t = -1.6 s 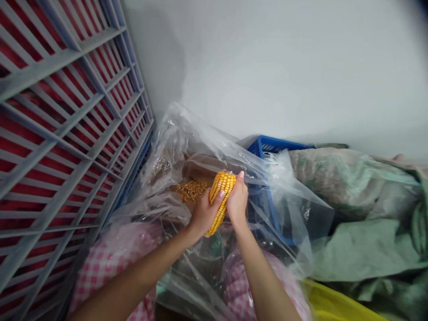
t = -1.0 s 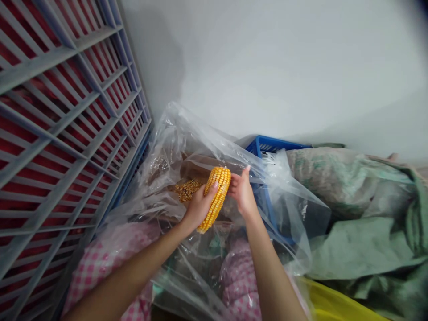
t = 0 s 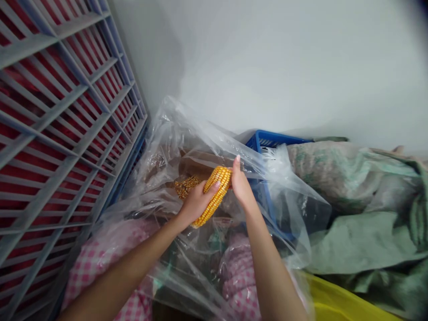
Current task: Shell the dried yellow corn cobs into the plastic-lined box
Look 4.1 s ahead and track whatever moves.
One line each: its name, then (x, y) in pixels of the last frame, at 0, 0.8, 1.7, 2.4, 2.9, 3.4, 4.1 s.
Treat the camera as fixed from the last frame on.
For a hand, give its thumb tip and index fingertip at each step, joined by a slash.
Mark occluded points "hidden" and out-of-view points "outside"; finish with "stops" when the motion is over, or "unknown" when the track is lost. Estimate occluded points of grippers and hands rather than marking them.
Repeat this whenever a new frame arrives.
dried yellow corn cob: (213, 195) (209, 189) (203, 186) (200, 184) (199, 186) (197, 183) (198, 181)
left hand: (218, 183)/(218, 187) (209, 177)/(212, 182) (199, 172)/(205, 175) (196, 170)/(204, 172) (195, 172)/(204, 174) (191, 167)/(199, 169) (194, 167)/(202, 170)
right hand: (239, 157)/(223, 174) (224, 169)/(207, 177) (213, 174)/(204, 185) (218, 172)/(204, 188) (205, 176)/(203, 189) (206, 171)/(198, 185) (212, 170)/(201, 186)

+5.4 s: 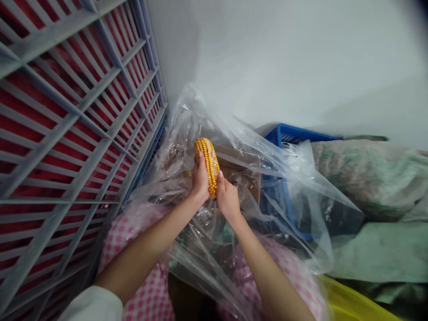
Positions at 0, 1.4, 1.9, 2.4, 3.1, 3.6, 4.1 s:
dried yellow corn cob: (208, 166) (221, 154) (220, 153) (223, 170) (233, 192) (236, 187) (235, 196)
left hand: (200, 153)/(207, 153) (214, 148)/(218, 145) (211, 147)/(216, 144) unknown
right hand: (220, 174)/(212, 188) (237, 170)/(233, 157) (237, 176)/(227, 167) (248, 159)/(234, 157) (255, 157)/(243, 175) (267, 160)/(243, 172) (260, 160)/(247, 177)

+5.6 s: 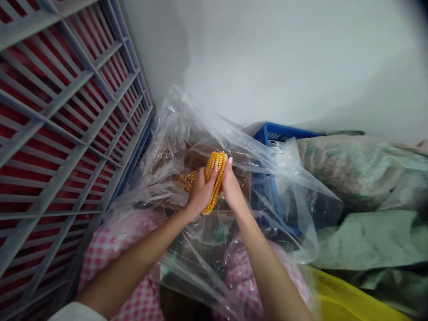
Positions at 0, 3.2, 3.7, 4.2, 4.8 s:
dried yellow corn cob: (214, 181) (190, 160) (192, 163) (192, 166) (195, 167)
left hand: (215, 169)/(214, 175) (178, 152)/(192, 154) (182, 152)/(196, 151) (176, 155)/(195, 157) (180, 152)/(196, 154)
right hand: (229, 160)/(216, 163) (202, 171)/(205, 167) (207, 170)/(204, 175) (210, 172)/(206, 176) (210, 173)/(208, 182)

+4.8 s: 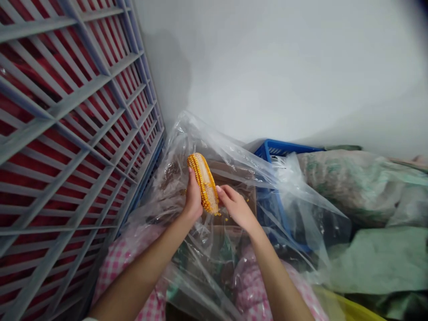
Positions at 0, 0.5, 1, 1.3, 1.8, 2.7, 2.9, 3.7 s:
dried yellow corn cob: (204, 184) (209, 185) (213, 186) (211, 184) (215, 173) (216, 186) (215, 190) (212, 190)
right hand: (218, 189)/(216, 198) (218, 196)/(211, 189) (220, 197)/(216, 198) (219, 195)/(216, 196) (217, 192)/(218, 193) (223, 185)/(220, 182) (221, 185)/(217, 193) unknown

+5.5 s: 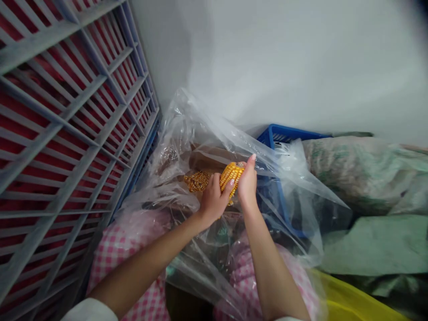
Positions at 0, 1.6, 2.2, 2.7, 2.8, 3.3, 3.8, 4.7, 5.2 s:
dried yellow corn cob: (227, 183) (214, 177) (201, 165) (201, 165) (203, 167) (203, 169) (204, 169) (212, 180) (216, 183)
left hand: (229, 181)/(226, 183) (208, 162)/(211, 169) (188, 154)/(195, 157) (189, 154)/(196, 156) (193, 155)/(200, 159) (203, 154)/(200, 153) (206, 157)/(201, 157) (210, 164)/(208, 163) (217, 169)/(213, 170)
right hand: (255, 157)/(230, 166) (231, 165)/(216, 170) (217, 173)/(210, 186) (225, 169)/(213, 177) (220, 171)/(213, 178) (232, 166)/(214, 184) (231, 164)/(212, 183) (230, 164)/(219, 183) (236, 161)/(225, 181)

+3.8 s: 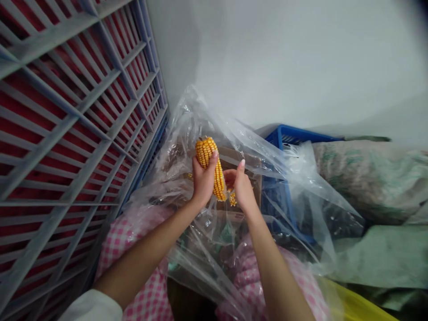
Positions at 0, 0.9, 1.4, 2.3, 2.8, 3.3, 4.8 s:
dried yellow corn cob: (212, 168) (219, 179) (223, 182) (235, 191) (231, 191) (234, 191) (226, 186)
left hand: (215, 155)/(209, 155) (219, 163)/(216, 162) (225, 168)/(221, 169) (242, 182)/(238, 175) (241, 181)/(237, 174) (245, 187)/(240, 177) (226, 169)/(224, 171)
right hand: (240, 164)/(219, 182) (238, 163)/(225, 182) (245, 160)/(232, 180) (260, 155)/(246, 173) (254, 152)/(238, 169) unknown

